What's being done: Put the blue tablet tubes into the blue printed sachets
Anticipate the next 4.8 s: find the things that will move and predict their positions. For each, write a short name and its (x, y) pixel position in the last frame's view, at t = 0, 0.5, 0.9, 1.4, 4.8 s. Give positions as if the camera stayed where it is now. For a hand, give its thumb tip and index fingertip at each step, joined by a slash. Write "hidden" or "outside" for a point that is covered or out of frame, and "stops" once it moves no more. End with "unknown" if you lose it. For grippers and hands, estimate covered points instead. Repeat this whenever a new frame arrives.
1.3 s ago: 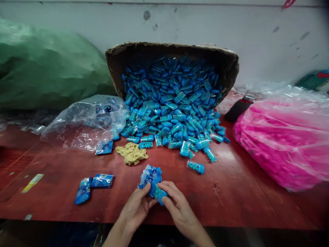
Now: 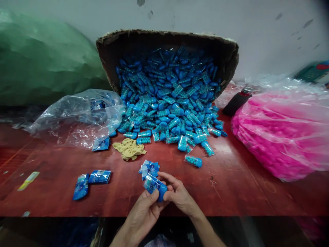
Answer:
blue tablet tube: (157, 187) (119, 177) hidden hidden hidden
blue printed sachet: (154, 185) (118, 177) (79, 165) stops
left hand: (159, 188)/(163, 179) (113, 179)/(123, 173) (117, 176)/(119, 171) (130, 159)/(128, 151) (184, 145)/(180, 145)
right hand: (161, 198)/(158, 174) (156, 184)/(153, 172) (134, 159)/(136, 148) (149, 171)/(148, 167) (215, 138)/(214, 135)

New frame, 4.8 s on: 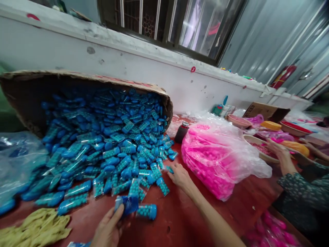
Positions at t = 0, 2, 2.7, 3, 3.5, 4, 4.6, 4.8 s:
blue tablet tube: (169, 169) outside outside outside outside outside outside outside
blue printed sachet: (127, 204) hidden outside outside outside outside outside outside
right hand: (169, 172)/(168, 169) outside outside outside outside outside outside outside

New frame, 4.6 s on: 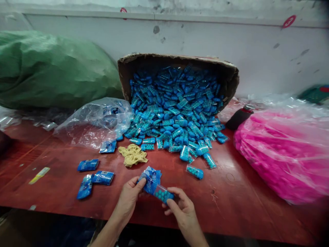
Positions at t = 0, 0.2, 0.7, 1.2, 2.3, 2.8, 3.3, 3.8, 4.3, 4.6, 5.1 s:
blue tablet tube: (163, 195) (165, 192) (166, 190) (166, 190) (173, 181) (174, 178) (174, 178) (174, 178) (174, 178) (168, 180) (168, 186)
blue printed sachet: (149, 185) (150, 182) (152, 179) (152, 178) (153, 186) (156, 188) (155, 188) (153, 191) (153, 187) (151, 187) (151, 182)
left hand: (148, 179)/(148, 181) (150, 181)/(149, 181) (153, 180)/(153, 178) (156, 180)/(156, 181) (157, 187)/(156, 185) (160, 192)/(159, 190) (158, 187)/(158, 188) (154, 184)/(155, 184) (151, 184)/(151, 189) (148, 182)/(148, 188) (147, 182)/(149, 187)
right hand: (168, 198)/(167, 190) (169, 195)/(168, 188) (168, 196)/(166, 190) (169, 197)/(167, 192) (178, 184)/(176, 177) (166, 182)/(167, 192) (161, 187)/(160, 175) (160, 190)/(161, 175) (166, 186)/(164, 173) (171, 183)/(168, 173) (168, 191)/(167, 181)

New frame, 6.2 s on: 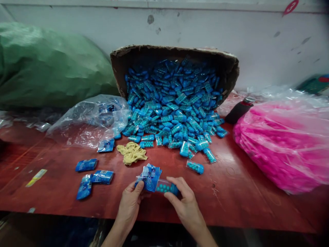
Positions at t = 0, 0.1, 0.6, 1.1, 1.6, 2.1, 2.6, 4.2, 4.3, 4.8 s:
blue tablet tube: (167, 188) (167, 188) (166, 191) (160, 193) (162, 190) (161, 189) (156, 199) hidden hidden hidden
blue printed sachet: (148, 184) (148, 183) (148, 185) (145, 183) (149, 178) (149, 179) (147, 185) (57, 179) (40, 170) (40, 170)
left hand: (145, 180)/(146, 182) (146, 181)/(147, 183) (147, 182)/(147, 182) (151, 181)/(154, 182) (155, 179)/(156, 180) (157, 180)/(159, 178) (152, 183)/(156, 183) (81, 187)/(83, 185) (92, 186)/(92, 182) (129, 180)/(131, 176)
right hand: (168, 192)/(165, 179) (168, 193)/(166, 179) (165, 194)/(165, 181) (161, 196)/(158, 184) (161, 191)/(162, 189) (160, 192)/(161, 190) (159, 203)/(156, 189) (151, 177)/(151, 166) (144, 173)/(146, 160) (144, 162)/(144, 157)

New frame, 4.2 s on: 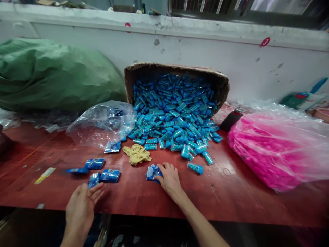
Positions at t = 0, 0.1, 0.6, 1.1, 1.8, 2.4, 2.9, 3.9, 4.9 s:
blue printed sachet: (78, 170) (66, 161) stops
blue tablet tube: (195, 168) (195, 168) (195, 168) (195, 168) (195, 168) (195, 168) (195, 168) (195, 168) (174, 181)
blue printed sachet: hidden hidden hidden (154, 174) (154, 175) (143, 175) (154, 174) (160, 179) (156, 177)
left hand: (94, 182)/(95, 180) (103, 181)/(102, 178) (137, 176)/(137, 174) (147, 178)/(142, 174) (155, 170)/(155, 173) (142, 177)/(138, 179) (153, 173)/(151, 174) (160, 176)/(158, 181) (154, 177)/(156, 184)
right hand: (156, 175)/(156, 165) (150, 171)/(151, 160) (149, 162)/(149, 157) (159, 171)/(157, 169) (158, 167)/(156, 168) (160, 166)/(159, 169) (161, 169)/(160, 170) (174, 172)/(173, 175) (172, 184)/(172, 175)

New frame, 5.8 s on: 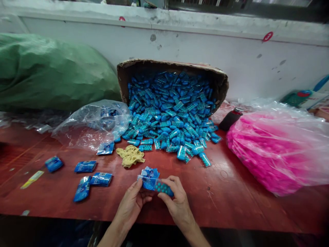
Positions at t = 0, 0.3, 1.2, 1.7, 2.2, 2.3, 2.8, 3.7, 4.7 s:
blue tablet tube: (164, 188) (164, 189) (164, 191) (164, 190) (164, 191) (165, 191) (159, 192) (159, 195) (91, 180)
blue printed sachet: (148, 183) (149, 184) (148, 184) (150, 185) (149, 186) (151, 186) (148, 185) (155, 187) (88, 182)
left hand: (145, 179)/(148, 181) (146, 180)/(149, 182) (146, 180)/(148, 184) (148, 181)/(150, 183) (147, 182)/(150, 183) (148, 182)/(151, 184) (153, 182)/(154, 184) (156, 187)/(161, 183) (82, 185)/(96, 178)
right hand: (162, 193)/(160, 182) (162, 194)/(159, 183) (161, 195)/(160, 185) (162, 195)/(160, 185) (162, 197)/(160, 186) (162, 196)/(160, 185) (158, 197)/(156, 184) (156, 210)/(159, 176) (148, 176)/(148, 164)

